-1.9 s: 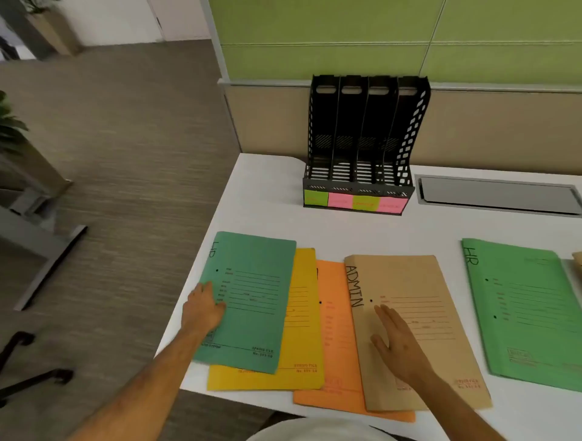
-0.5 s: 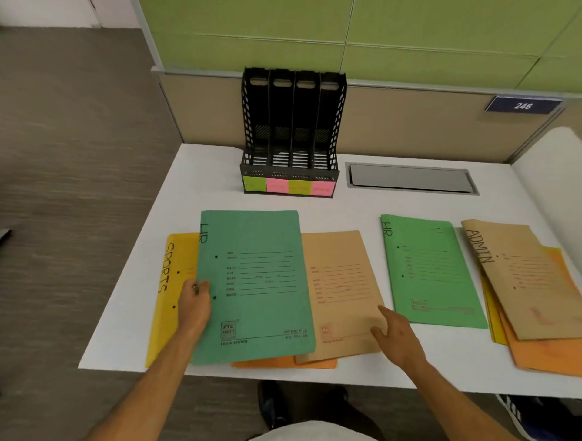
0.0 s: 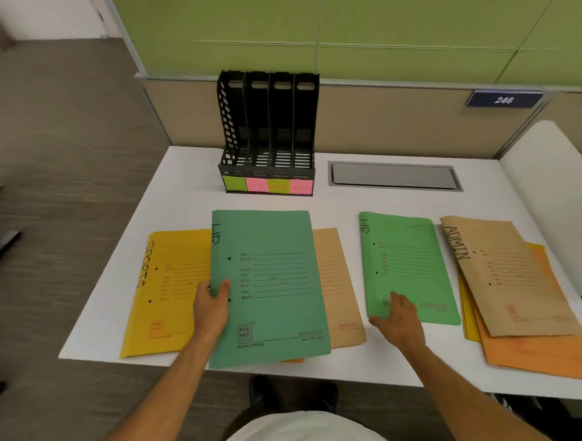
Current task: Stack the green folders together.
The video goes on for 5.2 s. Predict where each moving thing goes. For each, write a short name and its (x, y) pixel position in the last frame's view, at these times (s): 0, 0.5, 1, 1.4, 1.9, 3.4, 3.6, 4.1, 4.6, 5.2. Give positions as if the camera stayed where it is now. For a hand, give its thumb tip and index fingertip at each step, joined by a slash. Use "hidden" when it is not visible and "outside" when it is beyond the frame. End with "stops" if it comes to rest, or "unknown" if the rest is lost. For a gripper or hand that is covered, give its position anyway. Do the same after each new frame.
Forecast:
dark green HR folder: (268, 286) (277, 296) (290, 288) (301, 277) (300, 330) (297, 338) (286, 332) (251, 328) (249, 328) (265, 316)
bright green HR folder: (408, 267) (408, 268) (405, 261) (360, 219) (320, 255) (298, 259) (294, 258) (282, 262) (286, 264) (311, 258)
yellow SPORTS folder: (170, 291) (170, 291) (170, 291) (170, 291) (170, 291) (170, 291) (170, 291) (186, 289) (188, 289) (225, 294)
left hand: (225, 282)/(221, 282) (232, 294)/(226, 295) (245, 286)/(239, 285) (257, 275)/(249, 269) (274, 266)/(269, 257) (237, 270)/(238, 259) (208, 272)/(209, 263) (169, 304)/(134, 289) (153, 299)/(157, 294) (187, 292)/(191, 284)
right hand: (370, 318)/(396, 293) (363, 309)/(389, 280) (396, 293)/(395, 276) (383, 248)/(377, 229) (296, 306)/(288, 262) (335, 277)/(331, 261) (324, 277)/(322, 260) (302, 284)/(304, 266) (305, 287)/(306, 270) (329, 291)/(331, 276)

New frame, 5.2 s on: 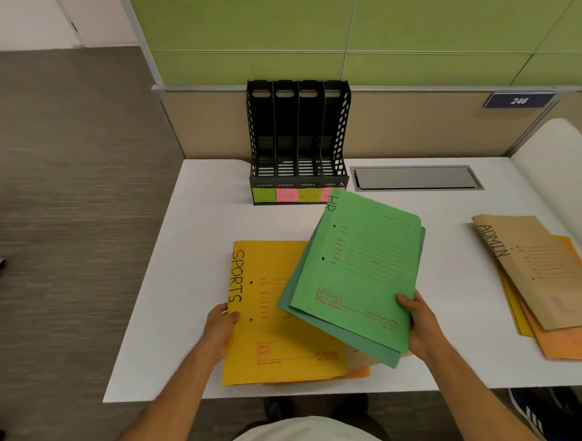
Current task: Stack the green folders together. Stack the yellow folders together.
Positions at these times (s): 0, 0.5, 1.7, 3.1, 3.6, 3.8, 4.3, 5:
dark green HR folder: (344, 335) (378, 356) (288, 341) (205, 368) stops
bright green HR folder: (362, 268) (380, 283) (292, 267) (217, 302) stops
yellow SPORTS folder: (277, 314) (297, 309) (346, 296) (346, 296) (346, 296) (346, 296) (358, 303) (368, 300)
left hand: (238, 315)/(238, 306) (294, 324)/(275, 317) (249, 287)/(237, 271) (173, 322)/(166, 312) (236, 303)/(222, 287) (267, 309)/(253, 292) (326, 326)/(308, 312) (335, 328)/(312, 321)
right hand: (395, 301)/(392, 285) (422, 309)/(415, 293) (338, 286)/(333, 296) (268, 317)/(273, 302) (316, 313)/(317, 299) (353, 312)/(351, 299) (411, 329)/(407, 309) (418, 341)/(409, 323)

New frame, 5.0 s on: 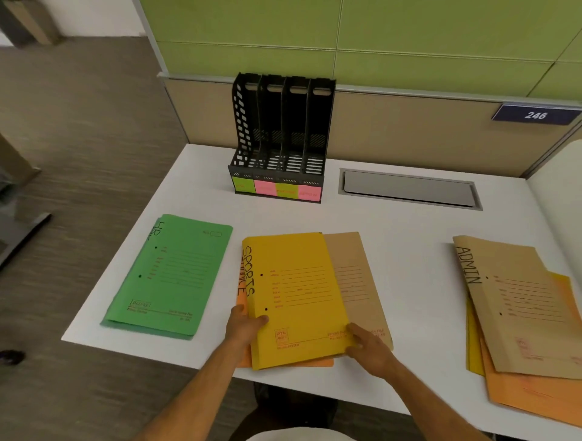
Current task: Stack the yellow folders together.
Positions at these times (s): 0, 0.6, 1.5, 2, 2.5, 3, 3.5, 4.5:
yellow SPORTS folder: (296, 298) (267, 289) (189, 292) (179, 295) (184, 289) (219, 288) (255, 295) (255, 299)
brown ADMIN folder: (358, 286) (347, 294) (328, 294) (331, 296) (346, 297) (385, 307) (402, 310) (402, 310)
orange FINANCE folder: (314, 363) (314, 363) (314, 363) (268, 297) (279, 292) (315, 295) (327, 306) (327, 306)
left hand: (267, 320)/(251, 309) (230, 300)/(227, 287) (153, 304)/(153, 291) (139, 308)/(140, 295) (144, 300)/(144, 287) (183, 296)/(182, 282) (218, 302)/(216, 287) (216, 310)/(211, 286)
right hand: (348, 350)/(345, 332) (348, 344)/(345, 335) (246, 348)/(276, 312) (240, 330)/(284, 307) (246, 336)/(297, 307) (288, 336)/(337, 310) (318, 354)/(352, 321) (330, 363)/(351, 327)

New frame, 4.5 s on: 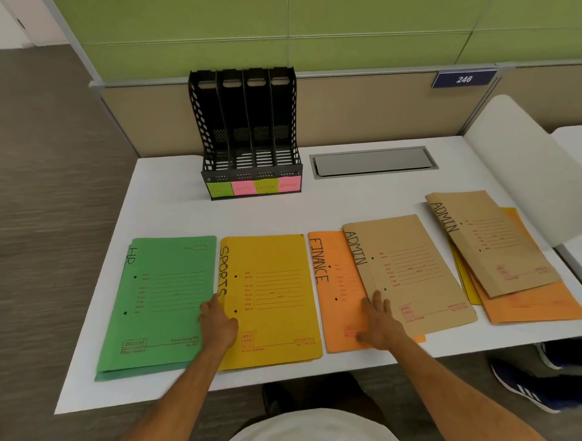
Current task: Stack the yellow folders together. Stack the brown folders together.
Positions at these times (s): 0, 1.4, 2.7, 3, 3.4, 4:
yellow SPORTS folder: (269, 299) (237, 302) stops
yellow SPORTS folder: (466, 277) (466, 277) (469, 242) (459, 245) (418, 234) (319, 267)
left hand: (233, 322)/(220, 300) (442, 291)/(438, 276) (461, 272)/(460, 262) (434, 279)/(438, 266) (388, 287)/(388, 269) (272, 324)/(266, 304)
right hand: (359, 336)/(367, 298) (496, 307)/(504, 276) (508, 296)/(515, 270) (500, 300)/(513, 276) (468, 268)/(463, 264) (377, 305)/(369, 303)

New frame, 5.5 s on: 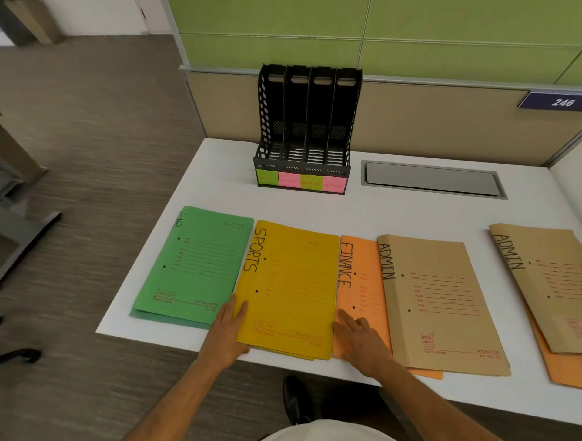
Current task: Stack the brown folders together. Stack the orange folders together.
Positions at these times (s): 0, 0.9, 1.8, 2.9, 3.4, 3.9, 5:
yellow SPORTS folder: (289, 288) (287, 275) stops
brown ADMIN folder: (438, 303) (438, 303) (438, 303) (448, 297) (450, 296) (424, 318) (400, 302)
brown ADMIN folder: (545, 286) (545, 286) (545, 286) (564, 286) (569, 270) (470, 291) (455, 295)
left hand: (250, 350)/(242, 299) (267, 327)/(257, 285) (402, 332)/(387, 306) (416, 320)/(410, 307) (417, 318)/(415, 307) (426, 306)/(429, 309) (420, 318)/(406, 303)
right hand: (345, 351)/(336, 322) (362, 344)/(357, 313) (533, 356)/(550, 335) (580, 342)/(568, 317) (560, 291)/(563, 288) (467, 349)/(460, 329) (517, 340)/(502, 323)

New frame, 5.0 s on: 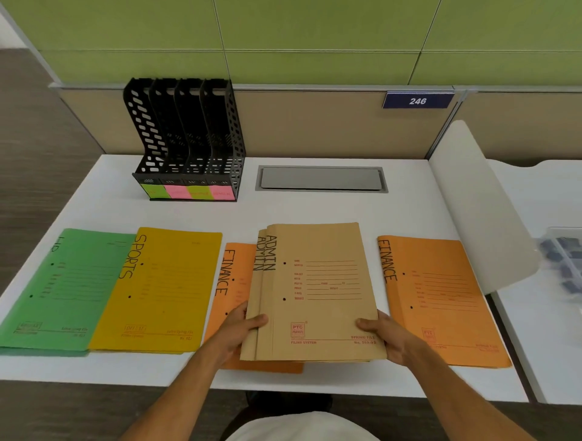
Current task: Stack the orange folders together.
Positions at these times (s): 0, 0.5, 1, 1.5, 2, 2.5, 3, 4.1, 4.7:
brown ADMIN folder: (257, 305) (288, 311) (289, 310) (254, 308) (298, 353) (248, 292) stops
brown ADMIN folder: (318, 291) (345, 301) (345, 299) (307, 290) (301, 289) stops
orange FINANCE folder: (230, 291) (251, 305) (248, 302) (193, 292) (200, 287) (311, 255) (405, 261) (439, 296) (445, 302)
left hand: (269, 319)/(264, 305) (241, 328)/(210, 312) (214, 317)/(212, 306) (144, 320)/(142, 305) (156, 314)/(157, 298) (270, 284)/(270, 270) (298, 312)/(294, 286) (288, 321)/(290, 291) (283, 328)/(282, 300)
right hand: (355, 328)/(352, 313) (378, 338)/(377, 322) (378, 334)/(378, 320) (339, 321)/(337, 309) (335, 312)/(346, 299) (335, 321)/(332, 308) (425, 317)/(425, 307) (401, 333)/(417, 310) (413, 340)/(411, 305)

